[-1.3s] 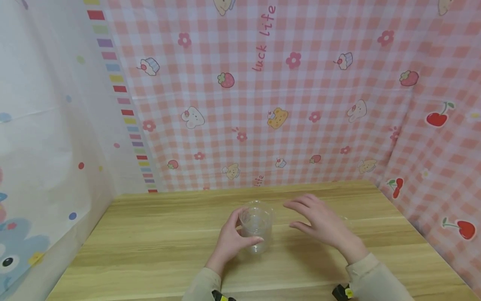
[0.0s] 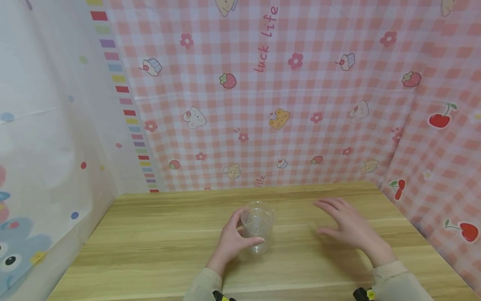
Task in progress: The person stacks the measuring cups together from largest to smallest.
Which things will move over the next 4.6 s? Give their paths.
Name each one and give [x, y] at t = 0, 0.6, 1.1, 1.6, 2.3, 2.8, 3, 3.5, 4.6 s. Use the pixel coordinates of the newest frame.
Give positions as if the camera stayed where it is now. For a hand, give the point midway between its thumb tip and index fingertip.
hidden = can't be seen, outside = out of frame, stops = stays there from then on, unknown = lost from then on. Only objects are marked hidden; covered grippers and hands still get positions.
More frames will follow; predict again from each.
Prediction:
right hand: [311, 213] [321, 217] [325, 217] [326, 218] [329, 221] unknown

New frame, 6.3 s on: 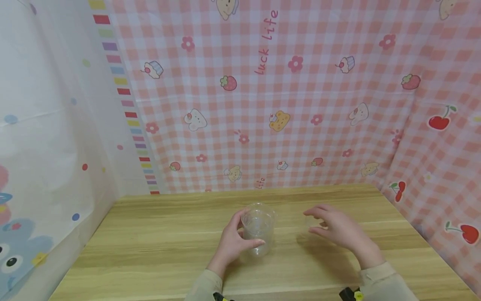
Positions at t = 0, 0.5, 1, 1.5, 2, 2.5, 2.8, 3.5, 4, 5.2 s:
small clear plastic measuring cup: [313, 225] [308, 222] [304, 218] [301, 213] [297, 207] [288, 205] [281, 205] [267, 212] [261, 217] [257, 223]
right hand: [303, 219] [298, 218] [296, 212] [294, 207] [291, 203] [282, 199] [275, 200] [262, 207] [257, 212] [253, 219]

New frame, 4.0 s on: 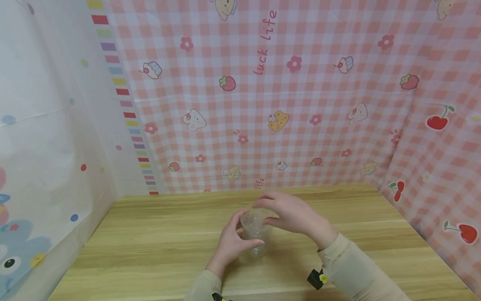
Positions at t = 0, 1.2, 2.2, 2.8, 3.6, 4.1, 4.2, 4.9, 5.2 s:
small clear plastic measuring cup: [260, 217] [256, 223] [256, 225] stops
right hand: [256, 212] [252, 219] [251, 221] stops

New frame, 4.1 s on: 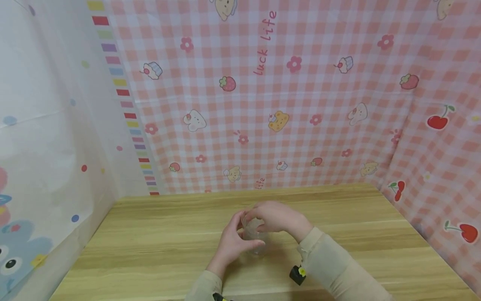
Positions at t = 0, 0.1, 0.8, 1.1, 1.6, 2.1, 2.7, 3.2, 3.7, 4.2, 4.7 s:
right hand: [250, 224] [250, 224] [250, 224] [250, 225] [249, 225] [248, 224] [248, 221] [248, 220] [252, 219] [262, 215] [271, 213]

